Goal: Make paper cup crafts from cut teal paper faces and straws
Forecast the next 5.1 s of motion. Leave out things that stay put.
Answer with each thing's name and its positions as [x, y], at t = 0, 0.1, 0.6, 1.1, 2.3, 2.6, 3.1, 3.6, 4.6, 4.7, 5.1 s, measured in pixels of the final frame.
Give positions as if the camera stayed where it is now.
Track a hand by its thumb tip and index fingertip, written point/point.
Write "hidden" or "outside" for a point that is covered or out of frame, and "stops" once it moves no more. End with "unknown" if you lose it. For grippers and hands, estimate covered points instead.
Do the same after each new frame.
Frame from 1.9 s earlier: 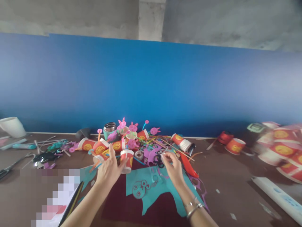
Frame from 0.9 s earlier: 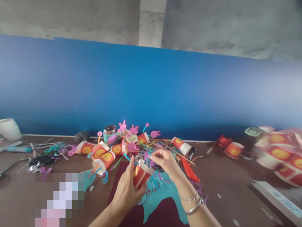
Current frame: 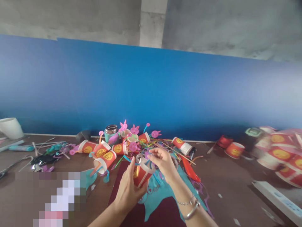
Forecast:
red paper cup with blue straw arms: [143, 173] [143, 172] [141, 173] [139, 170] [138, 167] [138, 167] [131, 164] [128, 162] stops
teal paper face cutout: [140, 195] [140, 195] [140, 195] [140, 195] [140, 195] [140, 195] [140, 195] [140, 195] [141, 196] [141, 196] [144, 175]
left hand: [142, 180]/[133, 158] [143, 181]/[134, 159] [141, 181]/[129, 158] [139, 175]/[134, 162] [137, 172]/[133, 162] [137, 172]/[133, 160] [134, 168]/[120, 154] [132, 165]/[117, 153] stops
right hand: [148, 156]/[150, 152] [149, 155]/[151, 150] [149, 154]/[146, 150] [149, 154]/[146, 155] [151, 156]/[151, 162] [150, 156]/[149, 161] [156, 157]/[156, 164] [145, 198]/[138, 189] [150, 202]/[137, 191] [150, 203]/[137, 190] [144, 182]/[142, 180]

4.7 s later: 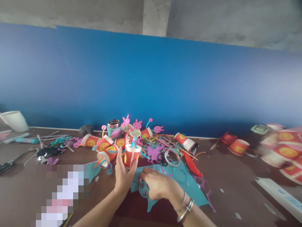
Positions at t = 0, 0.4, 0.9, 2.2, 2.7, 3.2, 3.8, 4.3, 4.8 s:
red paper cup with blue straw arms: [132, 156] [131, 156] [141, 163] [145, 167] [146, 168] [147, 168] [137, 154] [151, 155] [149, 156]
teal paper face cutout: [144, 189] [147, 169] [152, 146] [155, 148] [156, 148] [158, 148] [141, 135] [150, 136] [154, 138]
left hand: [134, 159]/[120, 147] [134, 159]/[120, 147] [141, 167]/[133, 151] [146, 174]/[137, 152] [146, 176]/[132, 152] [147, 176]/[129, 152] [139, 156]/[121, 146] [155, 159]/[138, 143] [137, 142]/[145, 140]
right hand: [153, 195]/[140, 183] [147, 176]/[145, 174] [154, 146]/[156, 148] [151, 149]/[155, 144] [153, 149]/[158, 143] [153, 148]/[154, 155] [152, 159]/[151, 154] [161, 142]/[158, 143] [158, 146]/[156, 153]

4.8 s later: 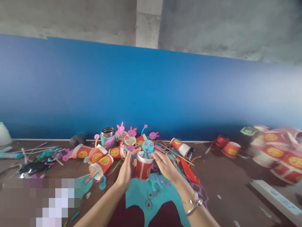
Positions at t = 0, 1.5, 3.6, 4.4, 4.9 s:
red paper cup with blue straw arms: [144, 166] [136, 169] [135, 158] [131, 156] [131, 156]
teal paper face cutout: [148, 147] [134, 151] [135, 140] [131, 139] [130, 140]
black-handled scissors: hidden [160, 166] [162, 160] [158, 160] [158, 160]
left hand: [131, 152]/[140, 148] [132, 152]/[135, 153] [140, 162]/[128, 151] [132, 158]/[121, 151] [132, 157]/[122, 151]
right hand: [153, 154]/[151, 162] [160, 165]/[160, 169] [159, 164]/[158, 162] [151, 164]/[152, 161] [151, 161]/[155, 163]

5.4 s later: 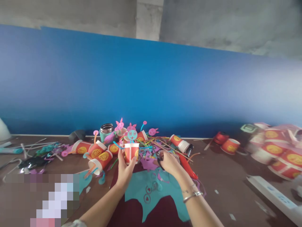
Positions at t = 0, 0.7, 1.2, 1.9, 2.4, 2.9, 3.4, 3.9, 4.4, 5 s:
red paper cup with blue straw arms: [132, 153] [134, 162] [125, 166] stops
teal paper face cutout: [132, 135] [136, 146] [129, 148] stops
black-handled scissors: [159, 158] [158, 166] [161, 167] stops
thin white tape roll: hidden [172, 158] [172, 158] [167, 158] [164, 157] [159, 160] [158, 163] stops
small teal paper circle with heart: [147, 198] [147, 198] [147, 199] [151, 168] [154, 163] [154, 165] [153, 167] hidden hidden hidden
left hand: [134, 155]/[122, 146] [139, 164]/[125, 153] [130, 170]/[117, 155] [155, 174]/[154, 170] [153, 171]/[155, 160] [153, 171]/[156, 165] [153, 169]/[153, 172] [153, 170]/[154, 171] [154, 170]/[155, 171] [153, 170]/[154, 174]
right hand: [155, 161]/[159, 156] [156, 170]/[156, 161] [151, 198]/[145, 195] [155, 165]/[151, 167] [165, 164]/[163, 164] [161, 168]/[158, 168] [159, 170]/[157, 172] [159, 171]/[159, 175] stops

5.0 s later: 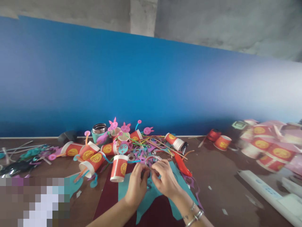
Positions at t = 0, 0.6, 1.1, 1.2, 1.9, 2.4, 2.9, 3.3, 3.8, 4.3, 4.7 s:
thin white tape roll: [153, 163] [167, 160] stops
left hand: [147, 169]/[149, 173] [147, 168]/[149, 169] [145, 166]/[151, 170] [144, 167]/[151, 165] [151, 174]/[153, 171] [147, 168]/[148, 169] [149, 168]/[149, 169] [148, 167]/[149, 169] [151, 169]/[150, 171] stops
right hand: [154, 171]/[152, 174] [165, 161]/[163, 163] [153, 169]/[153, 170] [155, 166]/[156, 168] [156, 165]/[159, 160] [153, 165]/[154, 169] [153, 166]/[152, 170] [153, 166]/[151, 167] [151, 165]/[154, 173] [151, 163]/[153, 172] [154, 164]/[152, 165]

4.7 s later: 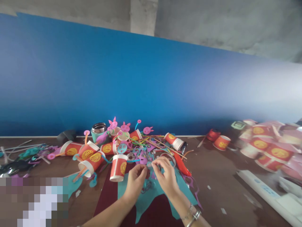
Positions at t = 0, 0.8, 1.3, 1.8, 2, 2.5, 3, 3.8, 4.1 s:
teal paper face cutout: [122, 149] [122, 149] [122, 149] [122, 149] [122, 149] [123, 147] [120, 144] [124, 145] [128, 146]
small teal paper circle with heart: [149, 165] [149, 168] [149, 166] [147, 166] [151, 160] [144, 156] [140, 159] [139, 152] [138, 152]
left hand: [149, 166]/[149, 172] [147, 169]/[149, 173] [148, 168]/[149, 172] [146, 165]/[147, 171] [135, 162]/[135, 160] [119, 168]/[114, 157] [120, 166]/[109, 154] [123, 169]/[114, 154] [126, 170]/[117, 154]
right hand: [153, 163]/[152, 165] [151, 167]/[149, 173] [156, 162]/[155, 166] [152, 165]/[150, 166] [151, 160]/[151, 163] [146, 157]/[144, 157] [142, 159]/[140, 155] [141, 152]/[139, 150] [140, 151]/[138, 149]

